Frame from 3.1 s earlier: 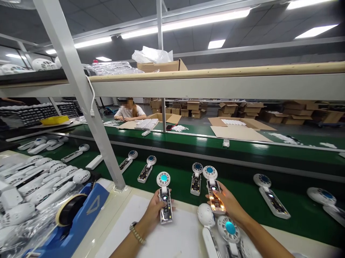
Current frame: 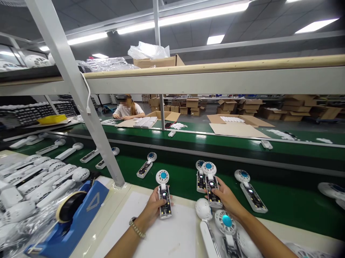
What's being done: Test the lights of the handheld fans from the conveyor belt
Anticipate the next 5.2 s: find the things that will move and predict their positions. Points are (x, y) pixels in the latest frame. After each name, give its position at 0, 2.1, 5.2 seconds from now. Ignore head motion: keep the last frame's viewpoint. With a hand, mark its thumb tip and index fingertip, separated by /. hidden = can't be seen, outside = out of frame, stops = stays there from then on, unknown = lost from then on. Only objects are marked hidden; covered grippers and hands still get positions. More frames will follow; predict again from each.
white handheld fan: (164, 195) (155, 167) hidden
white handheld fan: (212, 186) (239, 180) hidden
left hand: (168, 201)/(166, 186) (179, 177)/(172, 170) unknown

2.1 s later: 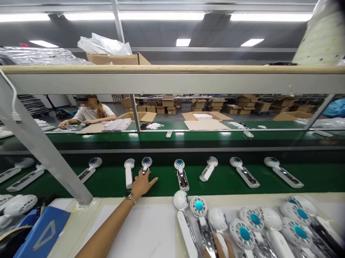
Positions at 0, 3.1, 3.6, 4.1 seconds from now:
white handheld fan: hidden (199, 178) (194, 184) outside
white handheld fan: hidden hidden (129, 162) (156, 217)

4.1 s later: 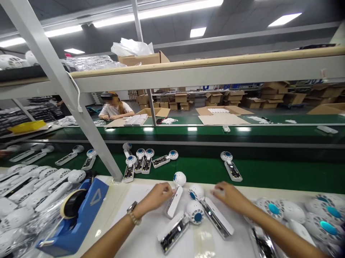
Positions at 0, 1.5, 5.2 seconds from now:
white handheld fan: (176, 193) (158, 196) hidden
white handheld fan: hidden (183, 231) (194, 224)
left hand: (178, 196)/(174, 198) (162, 198)/(162, 191) (191, 237)/(190, 213)
right hand: (213, 189)/(215, 189) (221, 203)/(219, 194) (218, 230)/(214, 212)

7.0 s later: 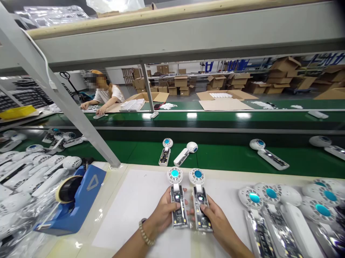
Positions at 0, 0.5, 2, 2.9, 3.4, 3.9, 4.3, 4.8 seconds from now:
white handheld fan: hidden hidden hidden (196, 144) (179, 159) (179, 173) (182, 177) (182, 177)
white handheld fan: hidden hidden (247, 149) (247, 149) (290, 137) (249, 145) (215, 175) (211, 175)
pair of white handheld fans: hidden hidden (287, 214) (213, 160) (190, 148) stops
right hand: (201, 202)/(196, 191) (199, 206)/(194, 191) (230, 173)/(228, 161) (228, 178)/(238, 159) (269, 139)/(271, 137) (233, 148)/(232, 149) (210, 178)/(206, 174) (208, 178)/(205, 172)

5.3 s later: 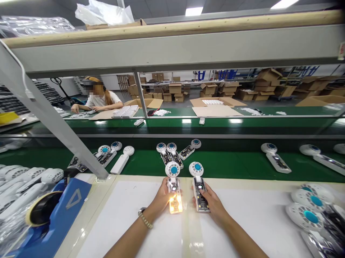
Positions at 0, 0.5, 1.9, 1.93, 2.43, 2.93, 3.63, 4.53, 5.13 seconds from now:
white handheld fan: (174, 188) (176, 187) (181, 187) (181, 188) (185, 152) (130, 141) stops
white handheld fan: (199, 187) (200, 187) (200, 188) (200, 189) (200, 150) stops
white handheld fan: (275, 158) (275, 158) (275, 158) (275, 158) (275, 158) (229, 150) (211, 170) (199, 172) (200, 171)
white handheld fan: (321, 158) (321, 158) (321, 158) (321, 158) (321, 158) (277, 162) (229, 166) (213, 173) (213, 172)
left hand: (178, 192)/(175, 179) (179, 194)/(174, 179) (180, 193)/(176, 179) (178, 191)/(176, 181) (174, 152)/(169, 154) (226, 156)/(218, 154) (199, 174)/(195, 167) (199, 179)/(194, 169) (198, 179)/(194, 170)
right hand: (200, 188)/(197, 182) (199, 190)/(197, 182) (199, 196)/(198, 181) (200, 195)/(197, 184) (207, 151)/(207, 151) unknown

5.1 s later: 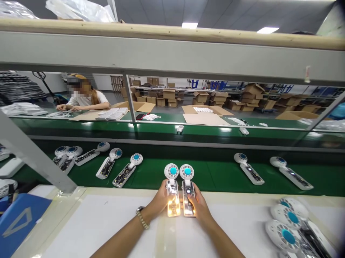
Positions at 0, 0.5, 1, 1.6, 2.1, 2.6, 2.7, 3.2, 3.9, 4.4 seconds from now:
white handheld fan: (172, 191) (172, 190) (172, 190) (172, 191) (172, 191) (171, 192) (164, 195) (79, 163) hidden hidden
white handheld fan: (188, 191) (188, 190) (188, 191) (187, 192) (187, 191) (187, 192) (194, 201) (208, 173) stops
white handheld fan: (249, 168) (249, 168) (249, 168) (249, 168) (249, 168) (249, 168) (249, 168) (249, 168) (181, 170) (124, 192)
white handheld fan: (291, 173) (291, 173) (291, 173) (291, 173) (291, 173) (291, 173) (291, 173) (234, 165) (220, 177) (213, 187)
left hand: (178, 194)/(175, 183) (177, 194)/(174, 183) (177, 197)/(174, 183) (178, 199)/(175, 183) (178, 199)/(175, 182) (176, 194)/(176, 183) (163, 177)/(168, 184) (101, 159)/(97, 158) (192, 170)/(188, 165) (145, 184)/(142, 176)
right hand: (188, 192)/(190, 182) (189, 193)/(191, 182) (189, 192)/(192, 182) (187, 197)/(190, 181) (188, 196)/(190, 182) (188, 197)/(190, 184) (199, 187)/(192, 188) (224, 164)/(225, 164) (215, 171)/(216, 172) (213, 183)/(212, 177)

